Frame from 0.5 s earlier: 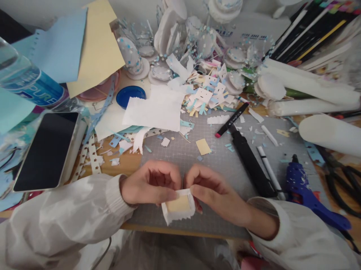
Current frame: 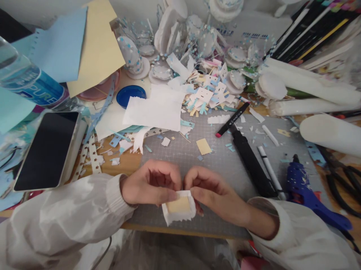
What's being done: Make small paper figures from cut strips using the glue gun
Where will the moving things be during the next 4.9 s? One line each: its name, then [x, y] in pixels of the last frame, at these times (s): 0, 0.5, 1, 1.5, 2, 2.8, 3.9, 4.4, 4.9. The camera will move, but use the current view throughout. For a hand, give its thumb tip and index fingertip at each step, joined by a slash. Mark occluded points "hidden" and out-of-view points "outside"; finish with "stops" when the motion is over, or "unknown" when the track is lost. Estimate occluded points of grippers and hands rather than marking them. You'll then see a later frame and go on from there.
small yellow card wrapped in white paper: [179, 207] [180, 205] [182, 205] [183, 200] [181, 200] [177, 198] [184, 181] [196, 185] [192, 168]
left hand: [183, 200]/[173, 197] [183, 196]/[174, 196] [186, 195]/[178, 197] [185, 191]/[177, 194] [183, 191]/[176, 193] [189, 181]/[181, 189] [178, 155]/[178, 176] [186, 182]/[182, 189] [186, 171]/[174, 179]
right hand: [191, 190]/[191, 194] [186, 191]/[190, 192] [182, 192]/[190, 192] [193, 179]/[193, 191] [186, 193]/[196, 205] [182, 190]/[195, 199] [193, 172]/[196, 182] [195, 171]/[196, 180] [203, 172]/[202, 175]

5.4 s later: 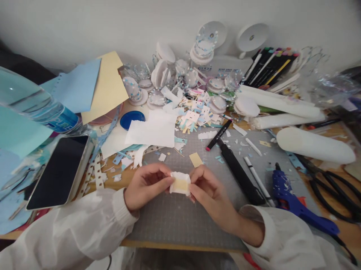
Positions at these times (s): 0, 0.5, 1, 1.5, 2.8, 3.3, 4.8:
small yellow card wrapped in white paper: [180, 184] [181, 185] [182, 193] [179, 196] [154, 222] [172, 229] [182, 203]
left hand: [177, 179]/[173, 179] [177, 183]/[177, 180] [175, 187]/[178, 184] [175, 194]/[173, 182] [148, 214]/[164, 205] [169, 230]/[179, 226] [132, 209]/[137, 217]
right hand: [189, 184]/[193, 187] [189, 181]/[191, 182] [188, 184]/[190, 185] [199, 198]/[198, 202] [176, 234]/[169, 218] [180, 231]/[172, 234] [187, 213]/[180, 194]

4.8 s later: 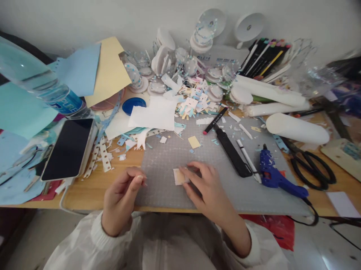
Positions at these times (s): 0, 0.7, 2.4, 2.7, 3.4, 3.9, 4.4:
blue hot glue gun: [275, 175] [275, 175] [314, 198] [226, 183] [217, 180] [220, 183] [279, 180]
left hand: [139, 176]/[143, 184] [132, 163]/[144, 188] [178, 185]/[180, 175] stops
right hand: [185, 184]/[179, 169] [186, 184]/[182, 176] [265, 187]/[284, 186] [226, 187]/[235, 174] [220, 184]/[225, 174] [225, 187]/[228, 177] [260, 181]/[279, 175]

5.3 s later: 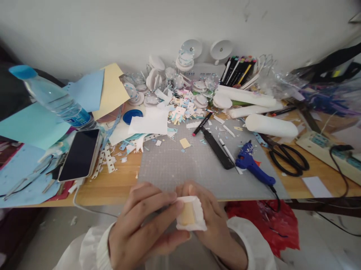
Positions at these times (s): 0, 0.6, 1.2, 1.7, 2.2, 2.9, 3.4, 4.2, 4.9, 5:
small yellow card wrapped in white paper: [190, 214] [186, 212] [179, 199] [175, 196] [176, 186] [180, 194] [176, 170] [174, 152] [173, 155] [173, 156]
left hand: [184, 226]/[180, 206] [179, 220]/[182, 211] [175, 207]/[170, 195] [170, 192]/[170, 197] [166, 196]/[168, 180] [169, 210]/[171, 185] [167, 172]/[166, 168] [167, 150]/[167, 151] [165, 154]/[166, 154] [165, 155]/[165, 155]

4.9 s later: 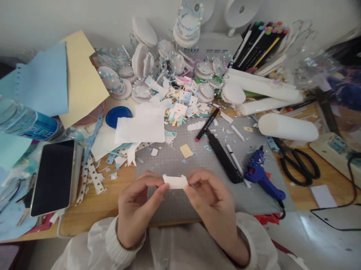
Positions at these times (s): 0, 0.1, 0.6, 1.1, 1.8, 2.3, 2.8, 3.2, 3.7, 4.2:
small yellow card wrapped in white paper: [175, 181] [175, 183] [183, 188] [168, 180] [162, 147] stops
white paper sheet with notched corner: [142, 126] [142, 126] [142, 126] [142, 126] [141, 126] [123, 118] [146, 207] [147, 215] [155, 204] [156, 205]
small yellow paper square: [186, 151] [186, 151] [186, 151] [186, 151] [186, 151] [186, 151] [193, 155] [194, 153] stops
left hand: [165, 186]/[167, 189] [165, 188]/[166, 191] [175, 203]/[172, 182] [164, 193]/[165, 181] [140, 146]/[144, 134] [105, 125]/[111, 123] [126, 207]/[125, 187] [121, 219]/[126, 204] [162, 209]/[171, 189] [165, 210]/[171, 187]
right hand: [187, 187]/[190, 187] [187, 186]/[190, 187] [198, 194]/[210, 194] [203, 201]/[210, 204] [207, 192]/[205, 204] [188, 168]/[181, 159] [196, 164]/[192, 161] [198, 160]/[194, 159] [197, 159]/[193, 153] [194, 157]/[192, 151]

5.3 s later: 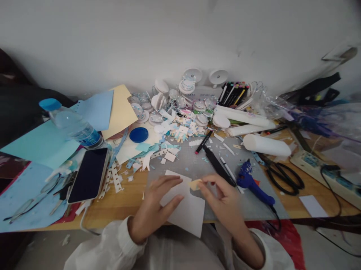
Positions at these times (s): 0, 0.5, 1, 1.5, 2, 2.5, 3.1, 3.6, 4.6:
small yellow paper square: [196, 184] [169, 181] [176, 184] [181, 195] [188, 204] [191, 200] [202, 198] [168, 182] [167, 180]
left hand: [180, 195]/[183, 182] [163, 181]/[164, 189] [170, 183]/[173, 186] [176, 194]/[182, 184] [181, 200]/[185, 193] [180, 197]/[183, 190] [182, 217]/[187, 201] [161, 206]/[169, 198] [157, 205]/[165, 198]
right hand: [200, 183]/[201, 186] [214, 186]/[212, 187] [233, 207]/[230, 203] [215, 189]/[210, 183] [205, 198]/[200, 183] [193, 204]/[185, 200] [213, 202]/[207, 199] [177, 189]/[171, 187] [176, 191]/[171, 187]

